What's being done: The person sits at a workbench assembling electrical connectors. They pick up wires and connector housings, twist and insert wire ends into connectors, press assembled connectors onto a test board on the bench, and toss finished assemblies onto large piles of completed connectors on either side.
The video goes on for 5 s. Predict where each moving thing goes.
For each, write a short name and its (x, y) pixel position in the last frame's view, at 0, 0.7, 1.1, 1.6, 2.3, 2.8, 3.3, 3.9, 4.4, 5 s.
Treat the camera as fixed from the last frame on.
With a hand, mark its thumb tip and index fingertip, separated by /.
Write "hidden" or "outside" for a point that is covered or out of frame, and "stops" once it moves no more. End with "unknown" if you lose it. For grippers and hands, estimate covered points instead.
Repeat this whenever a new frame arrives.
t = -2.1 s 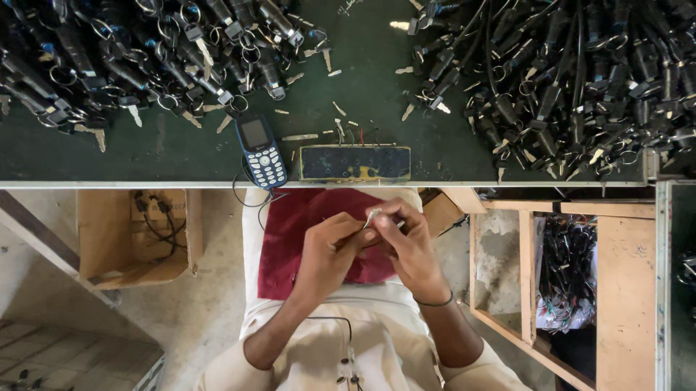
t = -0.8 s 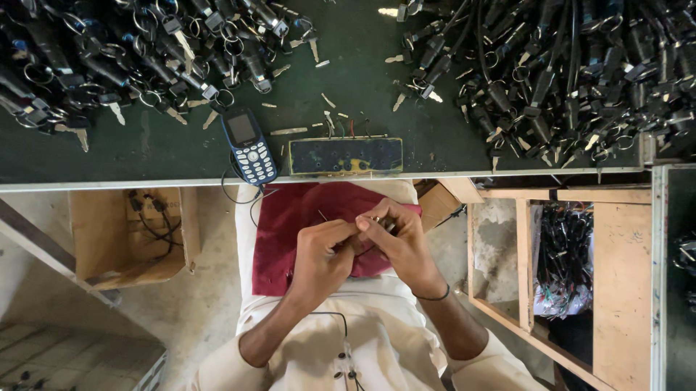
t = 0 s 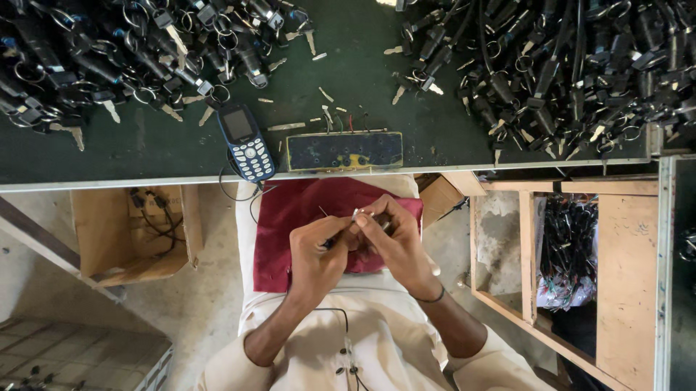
black ignition switch with cable and keys: (355, 241) (347, 233) (352, 231) (354, 229) (348, 232) (343, 231) (343, 227) (335, 219) (373, 235) (388, 233)
left hand: (344, 232)/(355, 220) (349, 199)/(350, 205) (355, 185)/(352, 191) (354, 187)/(353, 184) (340, 186)/(337, 187) (334, 184)/(334, 184) (330, 179)/(331, 185) (332, 166)/(334, 178) (373, 256)/(383, 228) (376, 243)/(379, 223)
right hand: (363, 218)/(364, 219) (381, 209)/(371, 191) (393, 197)/(380, 200) (370, 184)/(363, 197) (357, 180)/(353, 186) (358, 180)/(355, 186) (375, 192)/(367, 185) (349, 231)/(336, 210) (393, 242)/(380, 231) (408, 245)/(403, 229)

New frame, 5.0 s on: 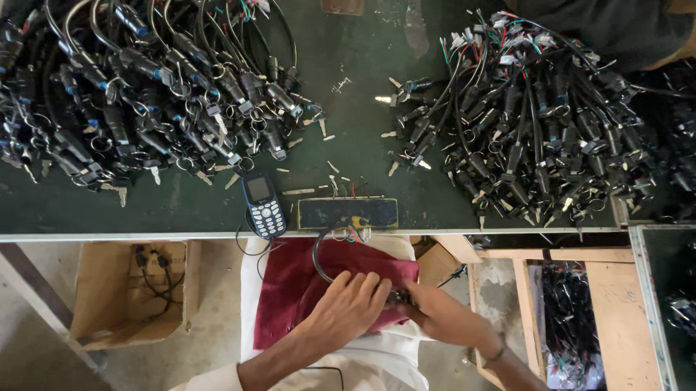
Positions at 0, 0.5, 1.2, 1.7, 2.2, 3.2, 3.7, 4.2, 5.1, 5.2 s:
black ignition switch with cable and keys: (386, 295) (381, 286) (361, 282) (365, 299) (379, 329) hidden hidden hidden hidden hidden
black ignition switch with cable and keys: hidden hidden hidden hidden hidden hidden (577, 86) (329, 211) (353, 288) (354, 286)
left hand: (375, 304)/(378, 284) (384, 302)/(381, 278) (368, 299)/(365, 269) (360, 314)/(366, 290) (383, 350)/(392, 321) (277, 246)/(289, 229) (343, 310)/(358, 302) (343, 219)/(354, 209) (350, 280)/(375, 281) (356, 288)/(373, 289)
right hand: (405, 309)/(401, 292) (472, 287)/(457, 275) (412, 285)/(390, 253) (415, 305)/(371, 271) (414, 296)/(397, 259) (529, 146)/(533, 135) (568, 64)/(581, 76) (350, 297)/(346, 275) (362, 245)/(359, 259) (352, 249)/(350, 258)

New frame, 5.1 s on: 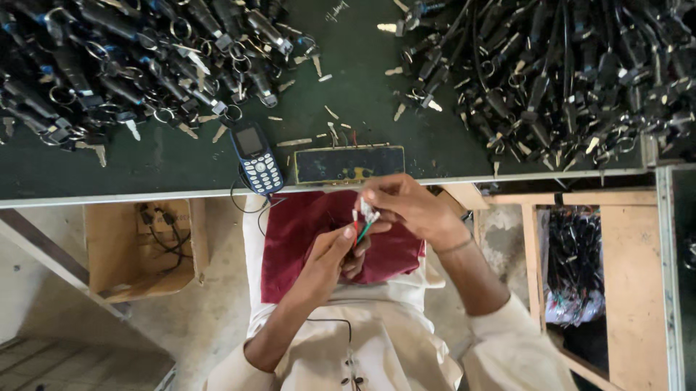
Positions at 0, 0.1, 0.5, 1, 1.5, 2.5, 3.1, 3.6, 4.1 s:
black ignition switch with cable and keys: (358, 239) (360, 237) (337, 233) (351, 241) (355, 244) (361, 248) stops
left hand: (355, 231)/(381, 231) (361, 239)/(379, 239) (352, 237)/(352, 227) (362, 233)/(361, 223) (356, 230)/(359, 233) (356, 241)/(359, 239) stops
right hand: (367, 195)/(363, 209) (356, 199)/(354, 209) (366, 217)/(358, 221) (365, 214)/(359, 211) (370, 217)/(357, 218) (363, 227)/(365, 234) (366, 227)/(367, 231) (361, 226)/(359, 227) (370, 228)/(367, 229)

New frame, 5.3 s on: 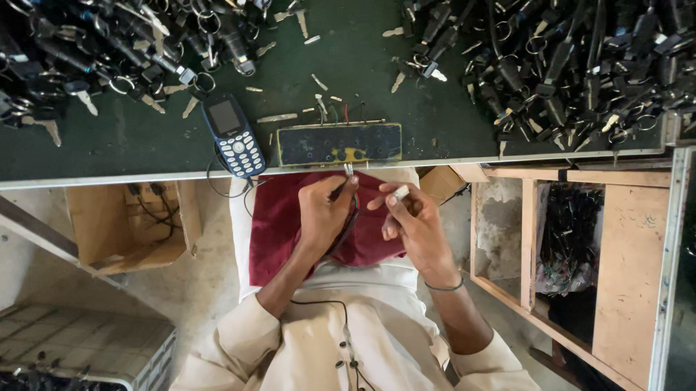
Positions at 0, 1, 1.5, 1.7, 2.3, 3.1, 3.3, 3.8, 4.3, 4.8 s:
black ignition switch with cable and keys: (350, 219) (348, 215) (347, 216) (348, 218) (347, 218) (335, 224) (337, 225) (336, 224) (332, 218) (336, 213)
left hand: (355, 179)/(347, 190) (349, 174)/(344, 180) (349, 173)/(347, 180) (349, 173)/(347, 180) (347, 169)/(345, 175) (337, 177)/(335, 179) (330, 178)/(327, 183) (326, 172)/(323, 180) (329, 162)/(334, 173) (329, 148)/(341, 158)
right hand: (392, 196)/(381, 187) (365, 180)/(359, 187) (365, 179)/(357, 189) (366, 174)/(356, 185) (367, 168)/(356, 180) (354, 172)/(350, 174) (354, 173)/(350, 175) (360, 172)/(358, 178) (326, 219)/(309, 203) (325, 229)/(310, 208)

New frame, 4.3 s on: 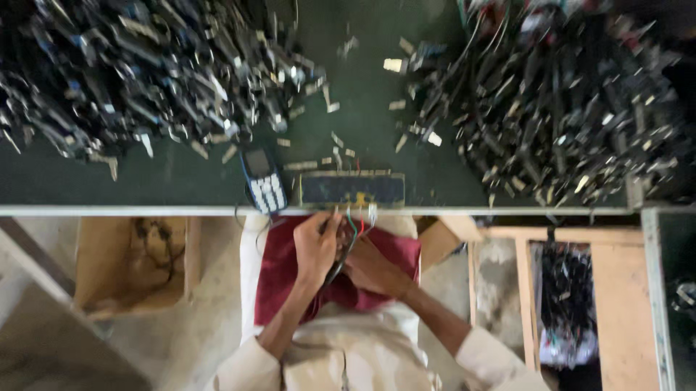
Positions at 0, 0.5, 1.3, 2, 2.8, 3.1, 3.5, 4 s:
black ignition switch with cable and keys: (338, 264) (342, 259) (371, 276) (364, 249) (368, 251) (363, 243) (412, 350) (84, 3)
left hand: (339, 212)/(343, 222) (340, 199)/(350, 208) (378, 301)/(391, 272) (374, 264)/(372, 243) (369, 260)/(364, 245) (361, 255)/(363, 230) (389, 355)/(406, 321) (63, 27)/outside
right hand: (332, 265)/(317, 249) (331, 275)/(318, 254) (380, 280)/(371, 270) (478, 244)/(467, 223) (392, 236)/(390, 230) (375, 228)/(374, 222) (487, 231)/(478, 191) (489, 211)/(479, 195)

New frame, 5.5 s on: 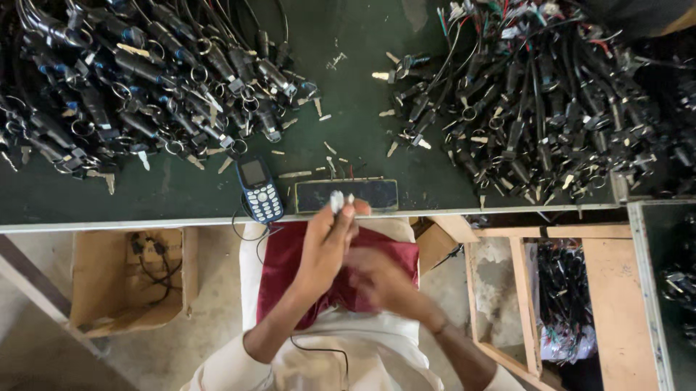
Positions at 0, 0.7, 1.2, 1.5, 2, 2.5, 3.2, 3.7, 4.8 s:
black ignition switch with cable and keys: (339, 239) (354, 271) (360, 266) (355, 272) (358, 276) (356, 275) (358, 276) (357, 278) (358, 284)
left hand: (351, 208)/(368, 212) (365, 254)/(372, 257) (369, 264)/(380, 274) (358, 258)/(365, 271) (363, 268)/(372, 272) (361, 265)/(368, 263) (357, 261)/(365, 269) (362, 263)/(362, 264) (361, 270)/(361, 275)
right hand: (355, 274)/(349, 257) (372, 255)/(374, 246) (388, 247)/(387, 254) (387, 244)/(381, 244) (390, 246)/(379, 242) (372, 244)/(355, 250) (370, 251)/(363, 254) (369, 244)/(366, 250) (359, 254)/(359, 256)

